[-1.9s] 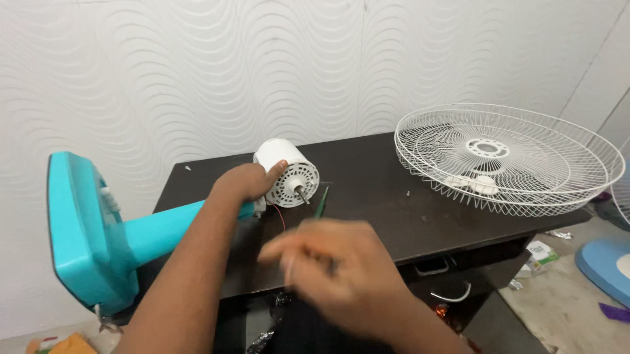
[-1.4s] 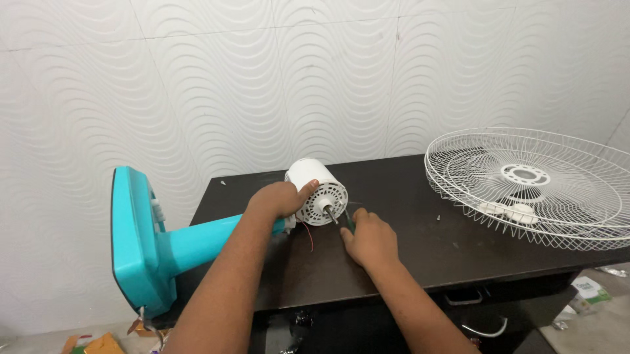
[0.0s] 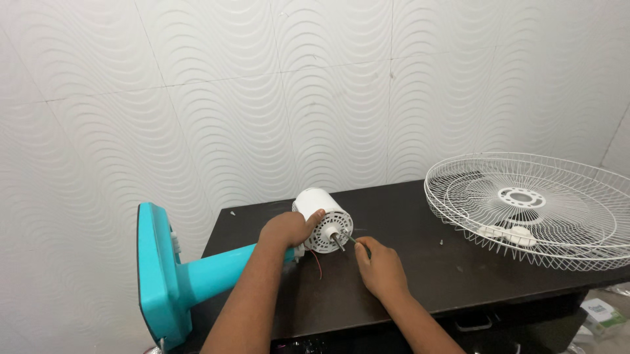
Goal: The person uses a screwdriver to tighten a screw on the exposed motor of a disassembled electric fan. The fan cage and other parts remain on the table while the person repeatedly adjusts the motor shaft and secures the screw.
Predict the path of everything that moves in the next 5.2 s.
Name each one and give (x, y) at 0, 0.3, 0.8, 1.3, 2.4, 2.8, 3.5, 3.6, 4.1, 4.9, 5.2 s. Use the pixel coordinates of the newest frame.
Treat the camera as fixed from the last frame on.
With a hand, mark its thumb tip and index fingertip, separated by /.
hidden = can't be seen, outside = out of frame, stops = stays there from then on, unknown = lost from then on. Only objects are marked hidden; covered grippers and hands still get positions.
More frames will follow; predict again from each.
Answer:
green-handled screwdriver: (360, 245) (359, 243) (356, 241) (355, 243) (351, 243) (353, 244) (354, 242) (355, 243) (349, 244) stops
left hand: (322, 211)/(300, 232) (321, 210)/(299, 234) (326, 217)/(300, 237) (326, 241)/(297, 237) (321, 242)/(299, 237) stops
right hand: (357, 244)/(359, 242) (357, 244)/(358, 242) (357, 245)/(357, 241) (356, 247)/(357, 240) (354, 252)/(353, 238) (355, 247)/(360, 257) (358, 242)/(357, 259) (358, 242)/(356, 253) (352, 253)/(347, 245) (355, 244)/(347, 250) (351, 249)/(351, 241)

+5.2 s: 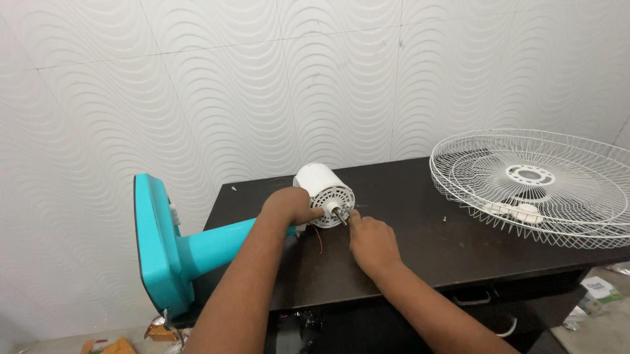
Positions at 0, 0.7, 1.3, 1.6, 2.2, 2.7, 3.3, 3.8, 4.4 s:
green-handled screwdriver: (350, 214) (357, 216) (356, 216) (360, 215) (360, 219) (368, 217) (362, 218) (379, 212) hidden
right hand: (354, 222)/(354, 214) (354, 219)/(357, 213) (351, 214)/(356, 213) (353, 211)/(359, 213) (351, 216)/(356, 214) (359, 210)/(364, 216) (354, 216)/(355, 212) (369, 215)/(372, 212) (343, 209)/(349, 206)

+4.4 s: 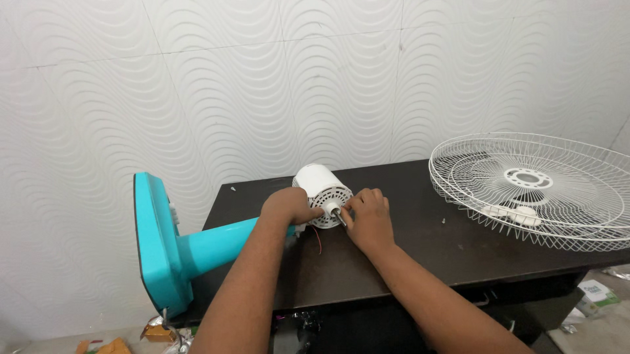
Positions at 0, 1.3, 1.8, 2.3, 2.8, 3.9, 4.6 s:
green-handled screwdriver: hidden (374, 206) (365, 217) (362, 217) (360, 224) (373, 216) hidden
right hand: (342, 211)/(348, 209) (371, 210)/(378, 211) (357, 213)/(362, 219) (353, 216)/(359, 213) (353, 223)/(355, 215) (367, 217)/(370, 211) (343, 212)/(348, 207)

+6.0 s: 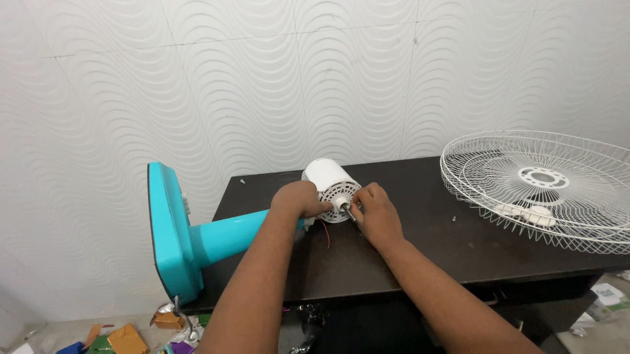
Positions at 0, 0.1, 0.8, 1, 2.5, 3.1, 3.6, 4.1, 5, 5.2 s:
small metal screw: hidden hidden hidden hidden hidden hidden (435, 220) (453, 235) (453, 226) (453, 223)
right hand: (352, 207)/(357, 203) (351, 207)/(358, 201) (352, 207)/(355, 202) (352, 208)/(354, 201) (352, 206)/(356, 200) (351, 206)/(358, 202) (437, 223)/(439, 213) (452, 240)/(457, 228) (439, 241)/(444, 224) (439, 242)/(440, 245)

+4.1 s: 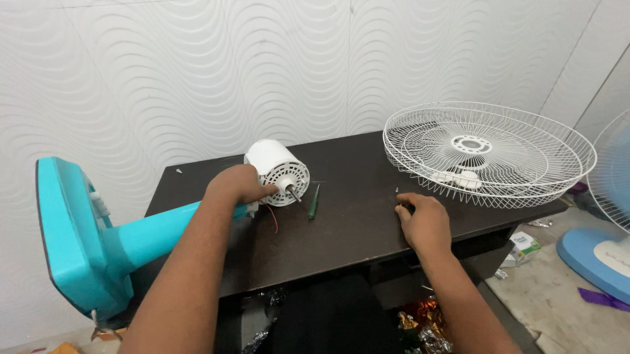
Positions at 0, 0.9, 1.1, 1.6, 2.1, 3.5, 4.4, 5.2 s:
green-handled screwdriver: (314, 203) (314, 203) (314, 203) (309, 205) (308, 208) (303, 203) stops
small metal screw: (398, 204) (397, 193) stops
left hand: (276, 192)/(251, 188) (280, 192)/(252, 190) (279, 181)/(252, 190) (279, 176)/(253, 193) stops
right hand: (398, 208)/(402, 196) (387, 210)/(391, 194) (386, 211)/(388, 214) (304, 219)/(318, 213) (307, 212)/(318, 211) (305, 208)/(311, 211) (298, 204)/(305, 207) (292, 205)/(306, 208)

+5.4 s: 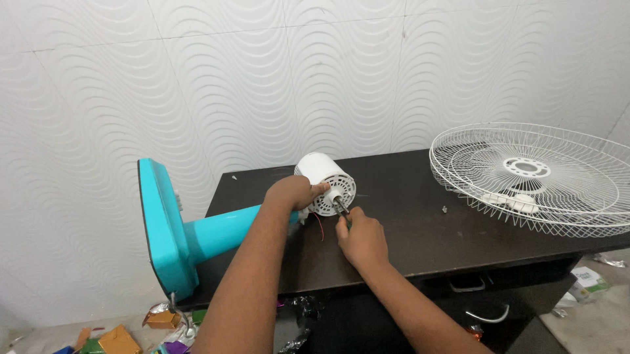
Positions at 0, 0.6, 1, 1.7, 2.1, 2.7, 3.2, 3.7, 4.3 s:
green-handled screwdriver: (346, 217) (349, 218) (350, 218) (348, 218) (349, 218) (351, 217) (361, 218) (352, 216) (351, 219)
right hand: (341, 220)/(348, 224) (344, 221)/(350, 225) (344, 222)/(351, 225) (342, 222)/(349, 223) (345, 221)/(353, 221) (345, 215)/(349, 221) (356, 220)/(357, 221) (349, 220)/(350, 221) (349, 225)/(352, 217)

